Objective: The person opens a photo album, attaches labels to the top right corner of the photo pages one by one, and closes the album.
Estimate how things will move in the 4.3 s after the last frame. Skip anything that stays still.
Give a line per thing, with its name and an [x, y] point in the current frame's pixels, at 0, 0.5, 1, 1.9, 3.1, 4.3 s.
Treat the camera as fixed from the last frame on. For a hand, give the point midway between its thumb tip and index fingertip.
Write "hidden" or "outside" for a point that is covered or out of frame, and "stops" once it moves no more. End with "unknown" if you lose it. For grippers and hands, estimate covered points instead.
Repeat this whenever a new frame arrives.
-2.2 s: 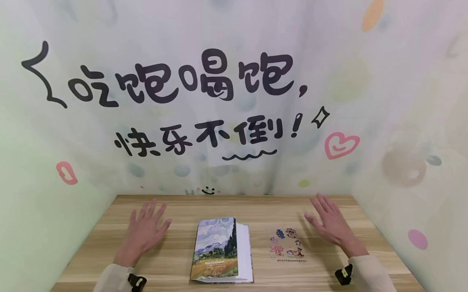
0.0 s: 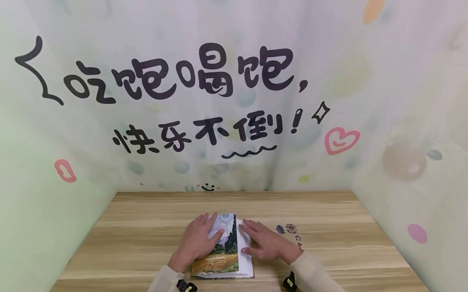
photo album with landscape painting cover: [222, 247] [224, 247] [225, 246] [225, 244] [222, 244] [208, 243]
left hand: [219, 221] [229, 224] [240, 227] [233, 220] [195, 207] [162, 215]

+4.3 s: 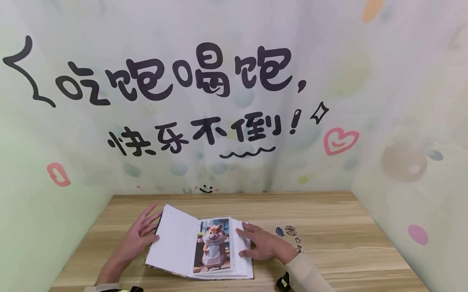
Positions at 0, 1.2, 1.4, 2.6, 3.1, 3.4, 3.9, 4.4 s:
clear cartoon sticker sheet: [290, 236] [290, 236] [290, 236] [290, 236] [290, 236] [286, 246] stops
left hand: [159, 218] [155, 232] [156, 235] [157, 236] [157, 235] [157, 233] [163, 226] [183, 222]
right hand: [237, 241] [238, 241] [237, 241] [269, 227] [285, 228] stops

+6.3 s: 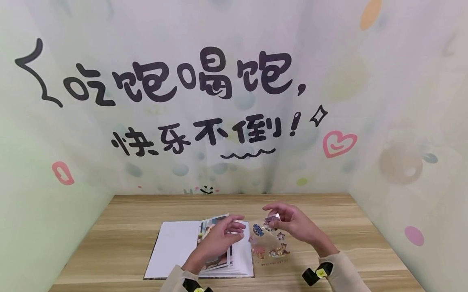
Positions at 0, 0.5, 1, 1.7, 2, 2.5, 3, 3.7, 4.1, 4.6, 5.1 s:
clear cartoon sticker sheet: [268, 240] [264, 242] [258, 244] [259, 245] [259, 245] [259, 245] [260, 244] [263, 243] [266, 243] [271, 246] [274, 247]
left hand: [244, 224] [247, 234] [248, 236] [248, 231] [249, 230] [249, 230] [248, 229] [247, 230] [249, 231] [255, 234] [258, 234]
right hand: [265, 216] [263, 218] [262, 218] [250, 237] [251, 237] [252, 237] [255, 236] [261, 232] [268, 227] [271, 225] [271, 225]

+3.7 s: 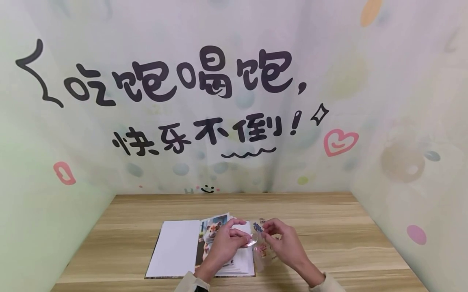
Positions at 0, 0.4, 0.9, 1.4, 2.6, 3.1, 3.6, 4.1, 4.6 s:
clear cartoon sticker sheet: [263, 243] [266, 242] [270, 245] [273, 245] [276, 248] [275, 242] stops
small purple sticker: hidden hidden [270, 227] [270, 227] [265, 225] [259, 223] [253, 224] [249, 224] [247, 224]
left hand: [248, 230] [249, 230] [256, 233] [259, 234] [245, 224] [226, 224] [219, 229] [218, 235] [227, 246]
right hand: [261, 232] [268, 227] [272, 224] [272, 224] [268, 225] [262, 224] [255, 224] [251, 222] [250, 220]

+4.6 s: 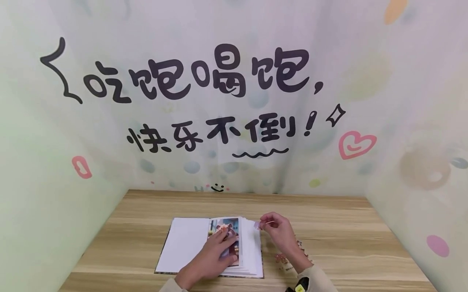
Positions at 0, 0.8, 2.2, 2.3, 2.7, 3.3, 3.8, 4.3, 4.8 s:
small purple sticker: [257, 225] [242, 221] [236, 223] stops
right hand: [260, 221] [244, 219] [235, 221] [235, 221] [237, 220] [240, 219] [241, 223] [244, 233] [244, 234]

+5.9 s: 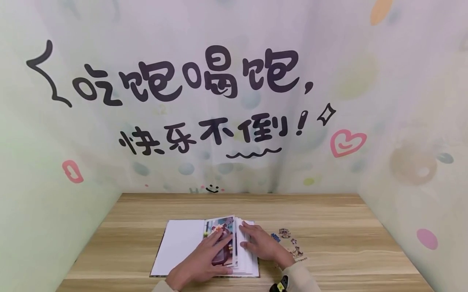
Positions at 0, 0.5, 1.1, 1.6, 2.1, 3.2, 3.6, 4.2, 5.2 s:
left hand: [232, 250] [223, 241] [198, 232] [182, 229] [174, 228] [169, 237] stops
right hand: [240, 234] [240, 234] [240, 234] [240, 234] [240, 235] [239, 235] [240, 234] [258, 231] [283, 234]

